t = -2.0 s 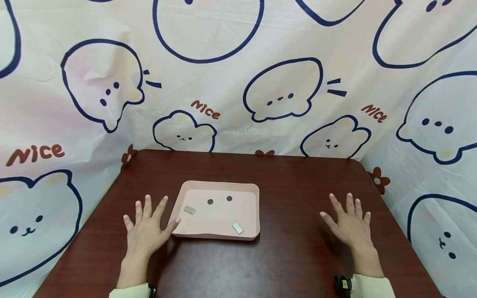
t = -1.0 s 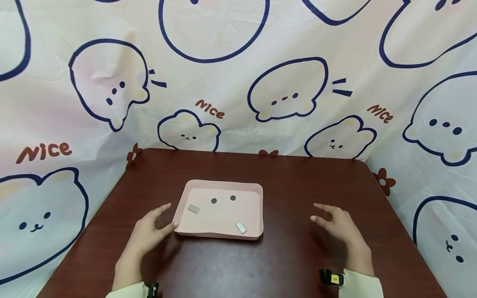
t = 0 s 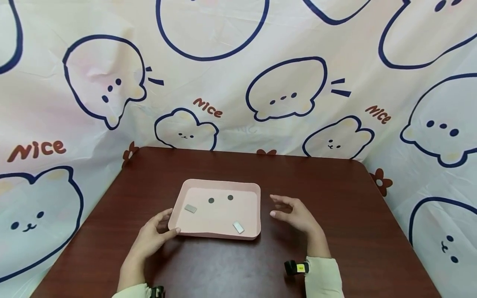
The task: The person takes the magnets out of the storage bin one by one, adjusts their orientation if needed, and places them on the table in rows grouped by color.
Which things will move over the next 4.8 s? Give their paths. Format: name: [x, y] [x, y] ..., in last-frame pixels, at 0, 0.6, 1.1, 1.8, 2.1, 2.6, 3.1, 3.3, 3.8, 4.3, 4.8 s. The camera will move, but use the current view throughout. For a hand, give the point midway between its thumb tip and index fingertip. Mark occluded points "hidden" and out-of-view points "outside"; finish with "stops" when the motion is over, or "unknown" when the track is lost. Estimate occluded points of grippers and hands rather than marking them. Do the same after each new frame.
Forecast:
right hand: [265, 205] [251, 199] [240, 196] [221, 191] [214, 193] [208, 197] [207, 201] [206, 202] [205, 202] [208, 201] [210, 200]

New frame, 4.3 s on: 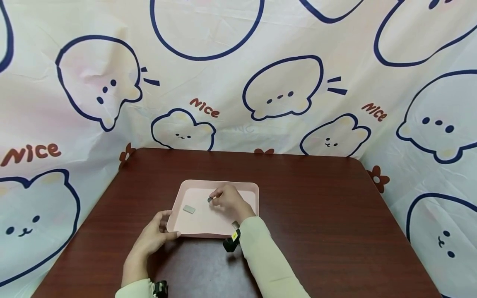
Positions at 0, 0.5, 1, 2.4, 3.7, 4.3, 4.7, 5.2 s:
dark round magnet: [210, 199] [214, 200] [229, 196] [267, 192] [269, 195] stops
right hand: [206, 202] [208, 201] [224, 198] [262, 192] [265, 191] [252, 186] [239, 186] [227, 192]

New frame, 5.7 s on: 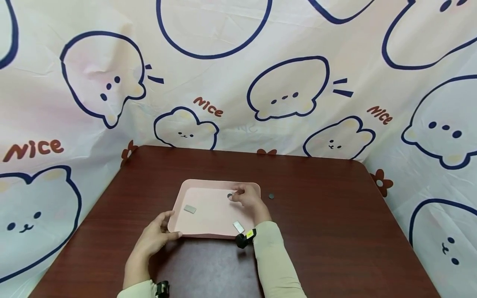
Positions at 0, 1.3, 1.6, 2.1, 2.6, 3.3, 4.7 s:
dark round magnet: [230, 196] [229, 199] [230, 202] [235, 194] [241, 194] [263, 194] [298, 197]
right hand: [226, 193] [225, 201] [226, 203] [232, 194] [238, 196] [259, 195] [294, 198]

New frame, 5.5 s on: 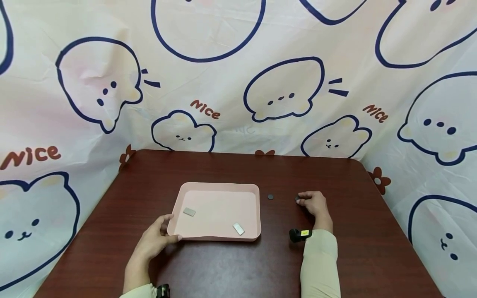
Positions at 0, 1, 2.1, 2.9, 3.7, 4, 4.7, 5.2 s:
silver rectangular magnet: [238, 229] [238, 229] [238, 229] [233, 223] [226, 220] stops
right hand: [293, 198] [275, 202] [233, 218] [218, 218] [222, 219] stops

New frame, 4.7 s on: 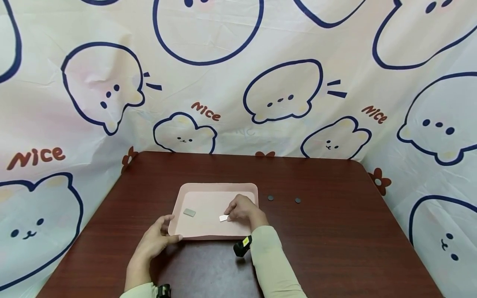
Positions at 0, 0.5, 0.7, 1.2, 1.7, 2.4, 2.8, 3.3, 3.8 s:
silver rectangular magnet: [224, 218] [225, 219] [226, 215] [228, 213] [242, 208] [265, 211] [271, 217] [271, 222] [271, 221]
right hand: [222, 218] [224, 220] [225, 216] [226, 213] [242, 208] [263, 213] [270, 218] stops

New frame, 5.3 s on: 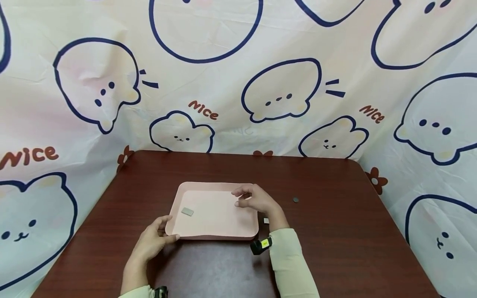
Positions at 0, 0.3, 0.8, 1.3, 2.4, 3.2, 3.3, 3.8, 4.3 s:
silver rectangular magnet: [187, 212] [187, 212] [187, 212] [187, 212] [187, 211] [188, 213] [188, 213] [187, 212] [195, 204]
right hand: [229, 199] [218, 198] [199, 200] [184, 204] [182, 214] [186, 215] [187, 215] [187, 213] [192, 206]

